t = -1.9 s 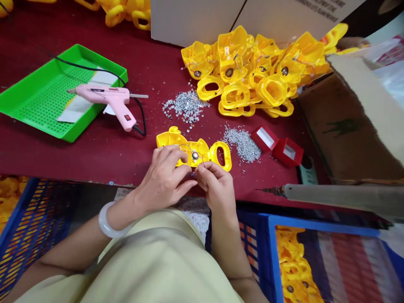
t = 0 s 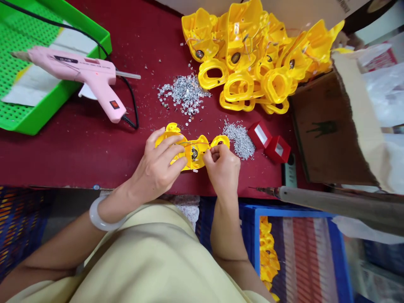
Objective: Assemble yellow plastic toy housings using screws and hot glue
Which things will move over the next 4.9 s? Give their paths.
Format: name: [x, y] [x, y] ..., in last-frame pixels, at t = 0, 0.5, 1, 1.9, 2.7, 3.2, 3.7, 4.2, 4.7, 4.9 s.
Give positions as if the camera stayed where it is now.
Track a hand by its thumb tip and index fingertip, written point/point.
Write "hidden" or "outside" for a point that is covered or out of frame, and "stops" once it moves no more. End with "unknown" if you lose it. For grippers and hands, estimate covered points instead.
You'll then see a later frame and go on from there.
yellow toy housing half with loop handle: [192, 151] [191, 153] [193, 153] [195, 153] [198, 154] [198, 155] [201, 157] [167, 165] [141, 167] [141, 165]
left hand: [180, 162]/[183, 166] [181, 163]/[183, 165] [181, 162]/[185, 165] [180, 164]/[184, 167] [184, 165]/[190, 170] [183, 140]/[187, 130] [173, 143]/[173, 141] [183, 203]/[173, 197] [171, 176]/[166, 179] [172, 175]/[172, 175]
right hand: [208, 153]/[209, 156] [210, 157]/[207, 158] [216, 164]/[206, 154] [202, 163]/[193, 162] [212, 163]/[196, 162] [207, 165]/[193, 164] [215, 182]/[215, 176] [203, 179]/[193, 166] [187, 167]/[181, 151] [186, 163]/[185, 166]

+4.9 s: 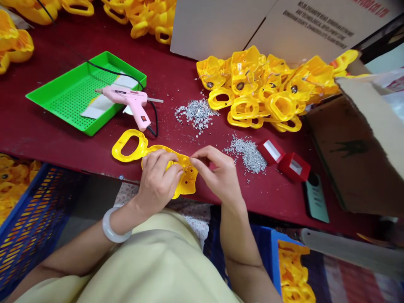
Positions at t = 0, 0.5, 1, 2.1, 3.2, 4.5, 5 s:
yellow toy housing half with loop handle: [158, 158] [161, 159] [124, 166] [48, 160] [46, 161] [53, 159] [55, 159]
pink hot glue gun: [130, 99] [130, 99] [130, 99] [148, 134] [138, 133] [150, 121] [146, 130]
left hand: [181, 170]/[181, 170] [191, 169]/[194, 171] [157, 163]/[163, 163] [86, 141]/[92, 139] [86, 141]/[91, 140] [93, 143]/[99, 141] [95, 144]/[99, 143]
right hand: [192, 160]/[191, 163] [204, 162]/[204, 165] [170, 129]/[174, 125] [134, 151]/[142, 157] [129, 151]/[142, 159] [143, 139]/[152, 141] [143, 146]/[153, 151]

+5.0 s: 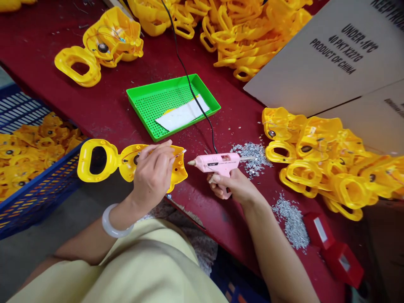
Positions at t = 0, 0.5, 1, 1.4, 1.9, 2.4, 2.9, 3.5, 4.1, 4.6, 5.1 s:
yellow toy housing half with loop handle: [136, 162] [149, 167] [150, 168] [152, 167] [152, 166] [151, 166] [151, 165] [151, 162] [155, 161] [165, 162] [170, 162]
pink hot glue gun: [220, 164] [208, 122] [211, 125] stops
left hand: [172, 160]/[177, 161] [185, 171]/[188, 175] [189, 175]/[190, 178] [189, 173]/[187, 177] [188, 172]/[185, 177] [188, 172]/[185, 177] [189, 171]/[186, 175] [186, 180]/[192, 176] [185, 180]/[193, 176] [194, 193]/[200, 155] [192, 193]/[201, 155]
right hand: [211, 178]/[210, 181] [199, 125]/[198, 139] [202, 177]/[202, 177] [201, 176]/[201, 177] [199, 177]/[199, 179] [197, 176]/[198, 178] [196, 175]/[198, 178] [197, 173]/[200, 175] [207, 170]/[205, 172] [211, 174]/[209, 172] [201, 176]/[203, 172]

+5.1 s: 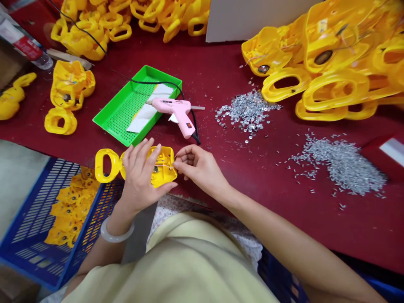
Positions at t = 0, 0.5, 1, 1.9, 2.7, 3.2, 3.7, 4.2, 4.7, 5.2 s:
yellow toy housing half with loop handle: [136, 166] [136, 166] [137, 165] [140, 163] [140, 163] [140, 164] [140, 164] [140, 163] [142, 166] [150, 169]
left hand: [178, 183]/[163, 146] [178, 184]/[163, 148] [177, 184]/[164, 148] [177, 184]/[167, 149] [177, 184]/[167, 149] [178, 184]/[167, 150] [177, 183]/[166, 149] [177, 184]/[166, 149] [168, 182]/[157, 143] [189, 179]/[176, 146]
right hand: [172, 164]/[178, 158] [207, 138]/[213, 136] [182, 167]/[178, 161] [198, 154]/[192, 150] [179, 168]/[178, 172] [190, 156]/[188, 158] [179, 167]/[177, 171] [182, 160]/[183, 167] [192, 151]/[192, 157] [191, 151]/[188, 153]

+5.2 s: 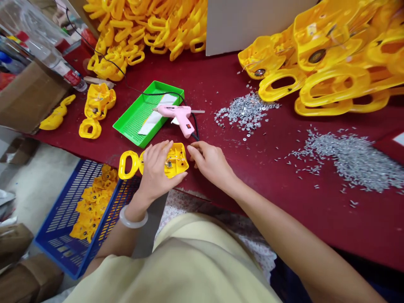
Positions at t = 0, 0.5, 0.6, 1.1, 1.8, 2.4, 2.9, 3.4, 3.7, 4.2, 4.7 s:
left hand: [188, 172]/[176, 143] [148, 182]/[135, 151] [147, 180]/[135, 152] [146, 175]/[137, 154] stops
right hand: [190, 147]/[188, 150] [194, 145]/[194, 147] [195, 144]/[196, 147] [159, 181]/[155, 167] [159, 180]/[161, 167] [156, 182]/[164, 169] [151, 183]/[158, 171] [152, 177]/[160, 168] [152, 178]/[158, 170] [158, 176]/[165, 166] [155, 178]/[161, 170]

